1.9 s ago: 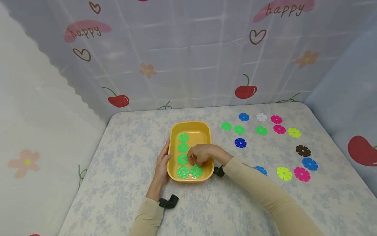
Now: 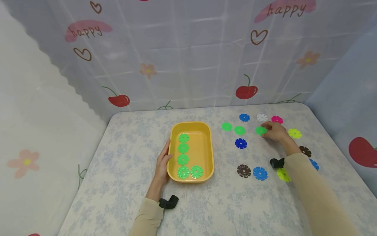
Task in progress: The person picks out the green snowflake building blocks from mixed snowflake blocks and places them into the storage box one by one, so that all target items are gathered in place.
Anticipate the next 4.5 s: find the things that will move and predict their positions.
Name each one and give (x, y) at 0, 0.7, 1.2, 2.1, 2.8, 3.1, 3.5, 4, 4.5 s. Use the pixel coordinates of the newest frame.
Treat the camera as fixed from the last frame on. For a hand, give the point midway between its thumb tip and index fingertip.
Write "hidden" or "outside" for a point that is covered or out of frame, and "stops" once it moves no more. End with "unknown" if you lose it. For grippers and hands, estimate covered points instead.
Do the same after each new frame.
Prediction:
green snowflake block: (262, 131) (263, 132) (256, 134) (205, 141) (194, 154) (195, 157) stops
right hand: (263, 130) (267, 130) (260, 131) (208, 137) (196, 149) (197, 151) (197, 153) (196, 152) (198, 138)

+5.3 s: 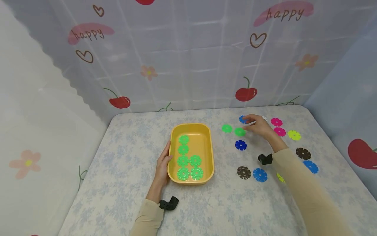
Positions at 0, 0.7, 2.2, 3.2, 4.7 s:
green snowflake block: (240, 132) (240, 132) (232, 126) (193, 140) (195, 149)
right hand: (244, 123) (244, 129) (236, 123) (195, 136) (197, 143)

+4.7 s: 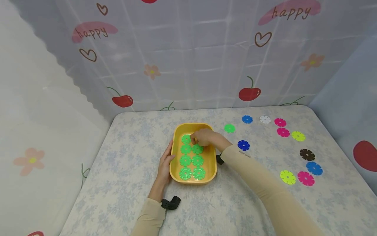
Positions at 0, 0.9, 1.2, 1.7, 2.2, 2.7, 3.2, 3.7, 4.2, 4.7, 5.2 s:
green snowflake block: (230, 128) (230, 128) (230, 128) (229, 128) (229, 128) (230, 128) (230, 125) (208, 123) (197, 132) (197, 136) (198, 137)
right hand: (199, 143) (230, 119) (233, 121) (233, 127) (232, 128) (235, 126) (234, 122) (212, 119) (199, 126) (198, 129) (198, 130)

